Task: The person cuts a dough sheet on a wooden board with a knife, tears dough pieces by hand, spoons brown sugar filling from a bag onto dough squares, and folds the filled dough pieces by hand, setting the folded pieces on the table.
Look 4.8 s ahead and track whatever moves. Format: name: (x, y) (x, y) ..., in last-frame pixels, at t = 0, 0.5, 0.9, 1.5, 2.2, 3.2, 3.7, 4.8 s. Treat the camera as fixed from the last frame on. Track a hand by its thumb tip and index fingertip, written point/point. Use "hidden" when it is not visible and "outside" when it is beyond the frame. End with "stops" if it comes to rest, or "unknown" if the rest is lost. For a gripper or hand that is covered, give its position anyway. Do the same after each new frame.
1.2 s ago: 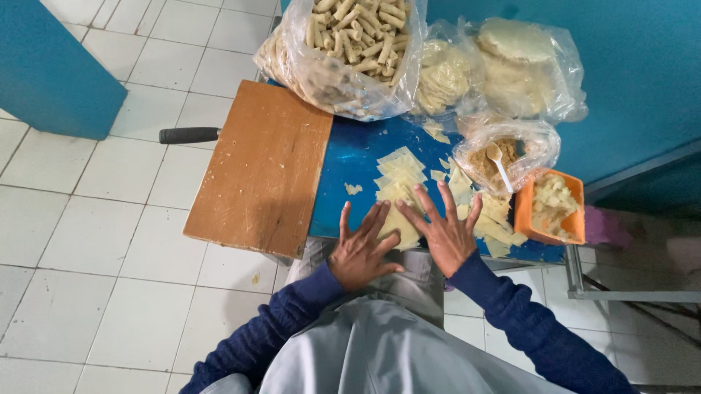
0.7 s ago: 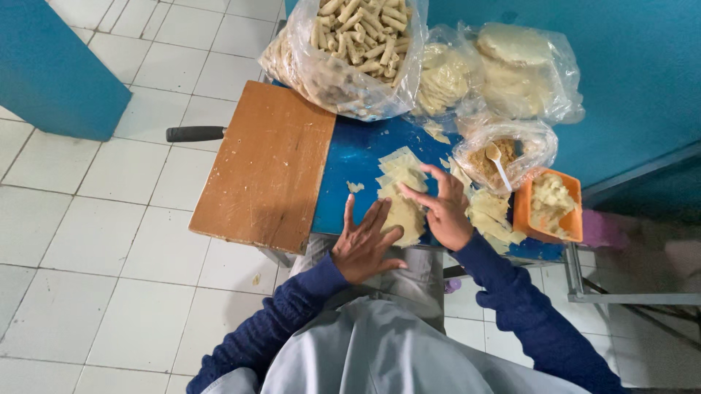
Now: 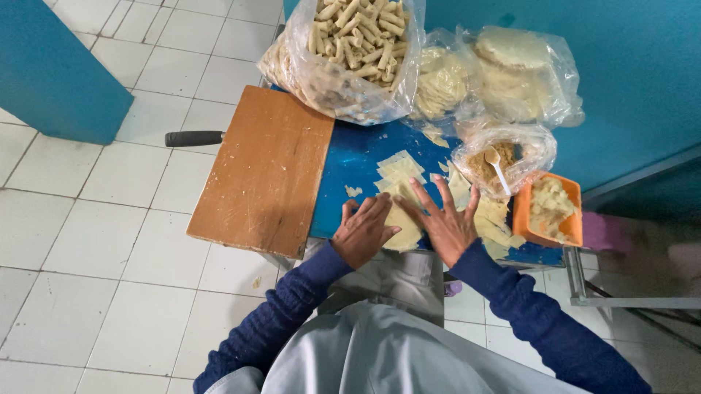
left hand: (399, 231)/(390, 201) (404, 224)/(390, 201) (406, 223)/(389, 200) (408, 226)/(390, 202) (394, 191)/(390, 168) (385, 225)/(386, 197) (378, 239)/(370, 215) (391, 266)/(396, 236)
right hand: (437, 213)/(398, 196) (436, 195)/(402, 176) (431, 188)/(401, 167) (440, 179)/(400, 165) (441, 170)/(410, 151) (510, 225)/(527, 189) (535, 244)/(534, 238) (424, 228)/(388, 208)

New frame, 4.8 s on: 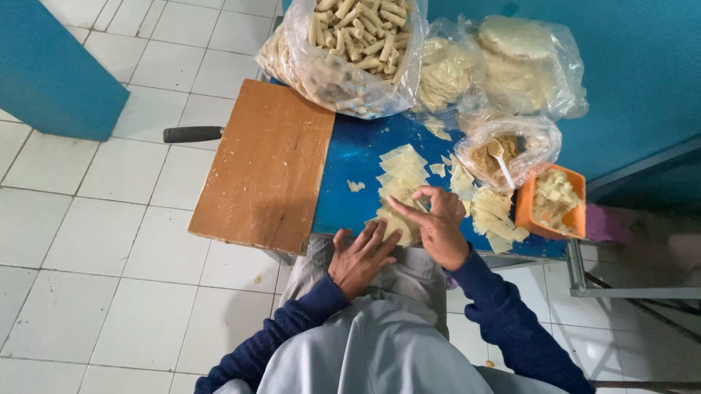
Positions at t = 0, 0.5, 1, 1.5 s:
left hand: (392, 261)/(398, 231) (394, 267)/(402, 238) (391, 260)/(402, 236) (380, 233)/(370, 216)
right hand: (426, 222)/(389, 203) (467, 229)/(437, 216) (513, 179)/(517, 169) (513, 187)/(514, 181)

